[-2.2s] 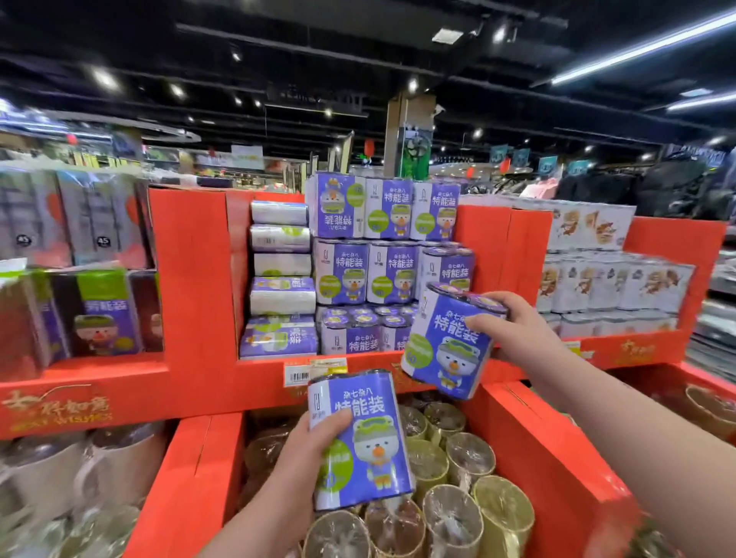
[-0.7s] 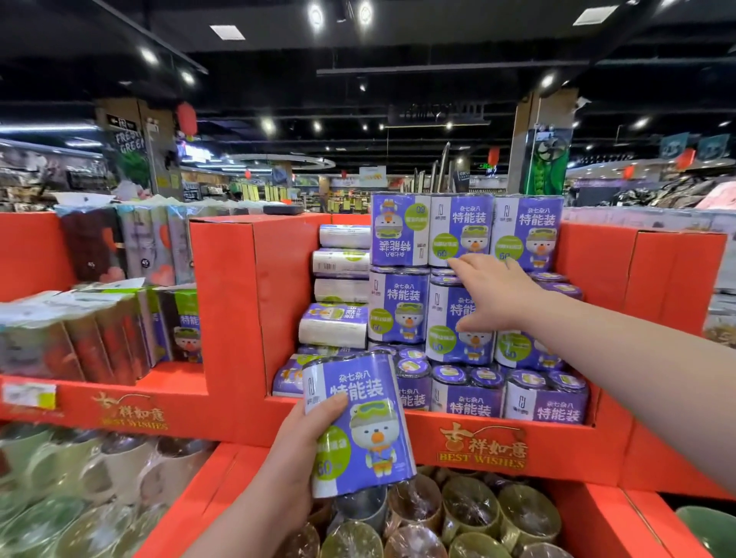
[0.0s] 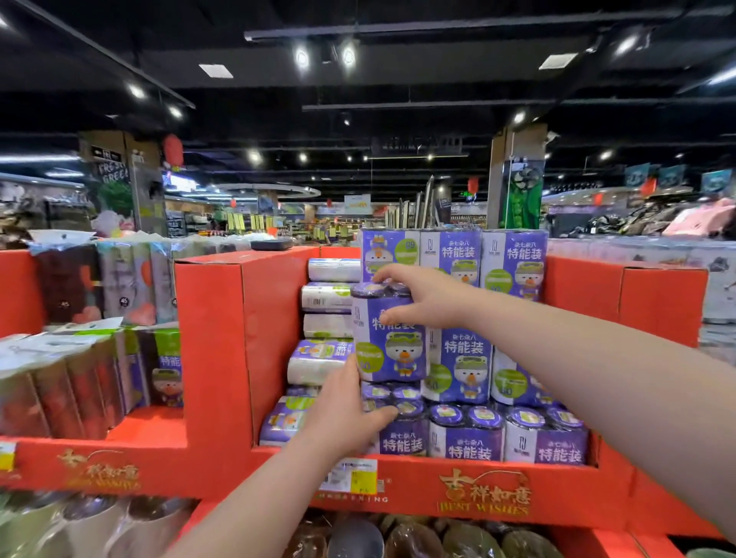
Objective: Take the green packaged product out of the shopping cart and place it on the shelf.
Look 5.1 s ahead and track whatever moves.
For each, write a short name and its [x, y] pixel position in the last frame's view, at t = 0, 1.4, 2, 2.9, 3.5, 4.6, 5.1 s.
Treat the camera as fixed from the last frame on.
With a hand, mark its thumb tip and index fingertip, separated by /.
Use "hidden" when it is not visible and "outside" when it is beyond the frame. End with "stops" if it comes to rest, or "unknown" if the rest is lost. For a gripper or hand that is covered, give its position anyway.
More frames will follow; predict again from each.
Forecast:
left hand: [400, 409]/[379, 362] [354, 447]/[331, 420] outside unknown
right hand: [377, 316]/[371, 276] [375, 387]/[371, 347] outside unknown

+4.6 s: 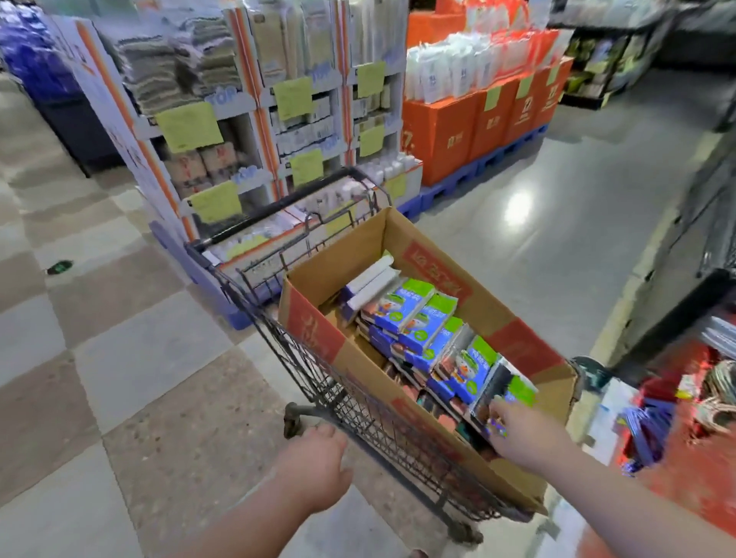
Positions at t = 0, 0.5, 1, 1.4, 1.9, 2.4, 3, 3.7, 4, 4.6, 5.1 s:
green-blue pack of silver-pink bags: [399, 303] [399, 303] [399, 303] [399, 303] [419, 304] [455, 337] [466, 346] [555, 550] outside hidden hidden
green-blue pack of black bags: [427, 322] [427, 322] [427, 322] [427, 322] [427, 322] [416, 323] [423, 314] [492, 432] outside hidden hidden
left hand: [349, 463]/[341, 438] [412, 344]/[409, 328] [390, 312]/[388, 299] [375, 304]/[372, 294] [391, 308]/[393, 299] [425, 317]/[405, 313] [429, 307]/[420, 305] [498, 420]/[508, 409] outside unknown
right hand: [488, 428]/[489, 412] [497, 409]/[497, 402] [470, 370]/[472, 367] [409, 313]/[417, 319] [419, 313]/[425, 315] [460, 332]/[469, 350] [471, 351]/[477, 355] outside outside unknown

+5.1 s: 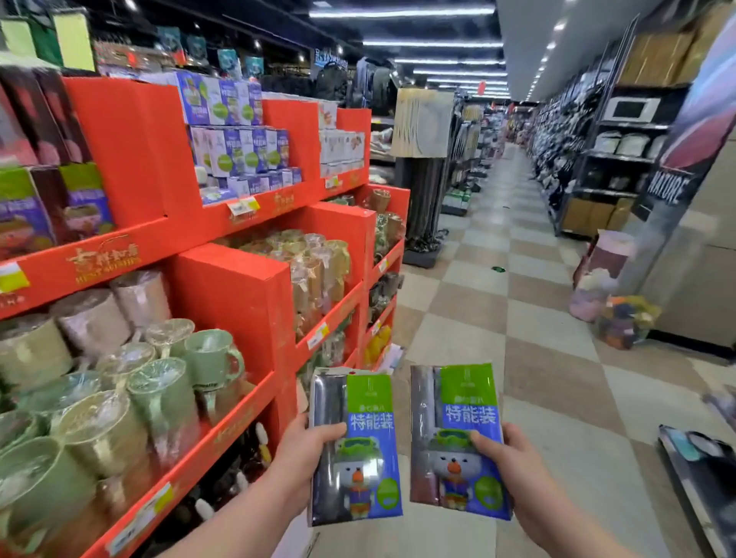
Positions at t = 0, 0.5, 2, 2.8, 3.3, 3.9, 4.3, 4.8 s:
green-blue pack of silver-pink bags: [459, 441] [433, 295] [56, 175] [15, 231] [4, 205] outside stops
green-blue pack of black bags: [355, 446] [379, 310] [24, 256] [37, 251] [81, 193] [37, 225] [34, 223] [36, 210]
left hand: [347, 434]/[343, 415] [365, 312]/[359, 304] [5, 261]/outside [31, 259]/outside [48, 188]/[31, 191] [6, 265]/outside [7, 266]/outside [24, 278]/outside
right hand: [467, 436]/[470, 430] [436, 298]/[432, 294] [73, 175]/[71, 164] [40, 225]/[59, 215] [69, 182]/[58, 177] [41, 223]/[46, 208] [40, 222]/[56, 211] [74, 217]/[74, 202]

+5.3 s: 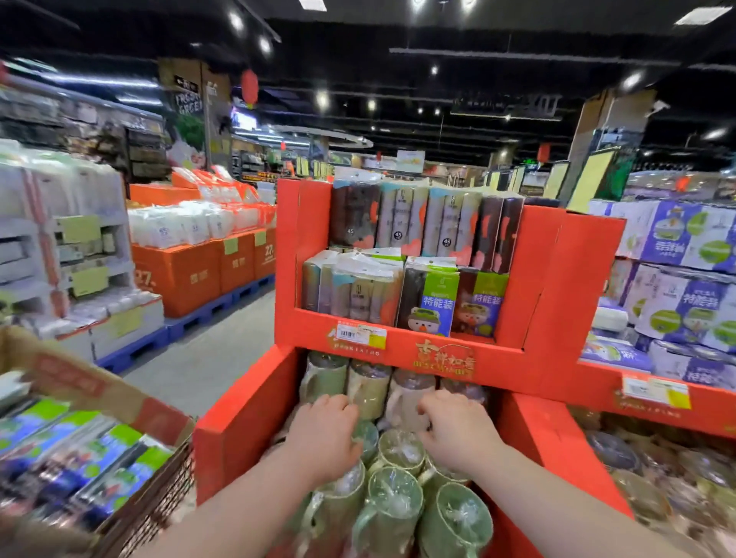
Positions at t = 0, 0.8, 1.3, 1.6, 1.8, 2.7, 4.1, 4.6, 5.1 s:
green-blue pack of black bags: [124, 477] [124, 477] [124, 477] [124, 477] [124, 477] [124, 477] [122, 495] [118, 482] [106, 477]
green-blue pack of silver-pink bags: hidden [49, 444] [49, 444] [49, 444] [49, 444] [49, 444] [48, 446] [42, 459] [49, 446]
left hand: [362, 435]/[355, 407] outside outside outside outside outside [49, 443]/[45, 432] [55, 452]/[46, 452] [52, 435]/[48, 443]
right hand: [419, 420]/[421, 403] outside outside outside outside [66, 477]/[82, 470] [120, 489]/[125, 520] [116, 478]/[129, 491] [97, 479]/[110, 480]

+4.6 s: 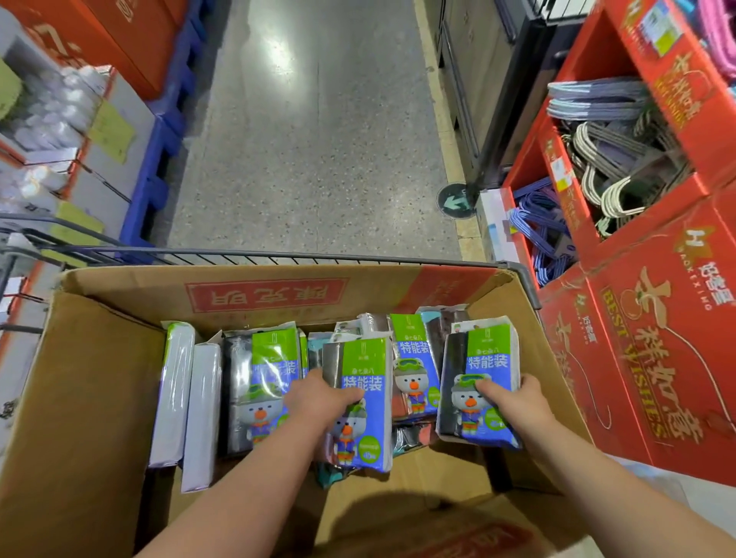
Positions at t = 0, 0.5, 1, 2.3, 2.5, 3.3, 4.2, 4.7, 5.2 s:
green-blue pack of black bags: [478, 383] [485, 397] [669, 515] hidden hidden hidden outside hidden hidden
green-blue pack of silver-pink bags: [357, 403] [366, 396] [526, 473] hidden hidden hidden hidden hidden hidden
left hand: [369, 390]/[331, 382] [365, 388]/[335, 380] [502, 461]/[495, 440] unknown
right hand: [478, 383]/[504, 387] [476, 404]/[496, 399] [661, 528]/[690, 520] unknown

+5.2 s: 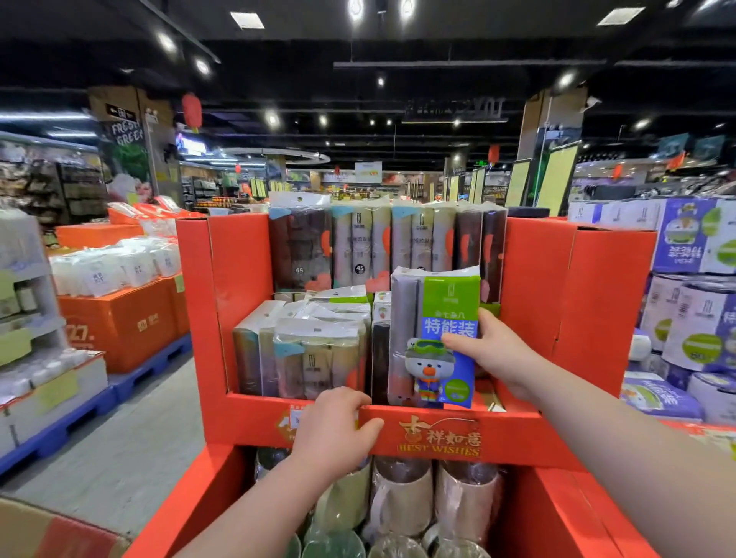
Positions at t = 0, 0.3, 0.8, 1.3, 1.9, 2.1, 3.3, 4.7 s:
green-blue pack of silver-pink bags: [434, 338] [410, 358] [406, 363] [405, 363] [404, 363] [403, 363] [408, 367] hidden
left hand: [381, 411]/[372, 393] [376, 414]/[371, 398] [381, 418]/[375, 401] [385, 420]/[377, 400] [383, 415]/[376, 399] [383, 415]/[375, 402] outside unknown
right hand: [441, 340]/[445, 320] [415, 376]/[447, 346] [406, 407]/[424, 381] [403, 388]/[426, 347] [404, 376]/[419, 355] [404, 377]/[415, 362] outside/[374, 551] outside

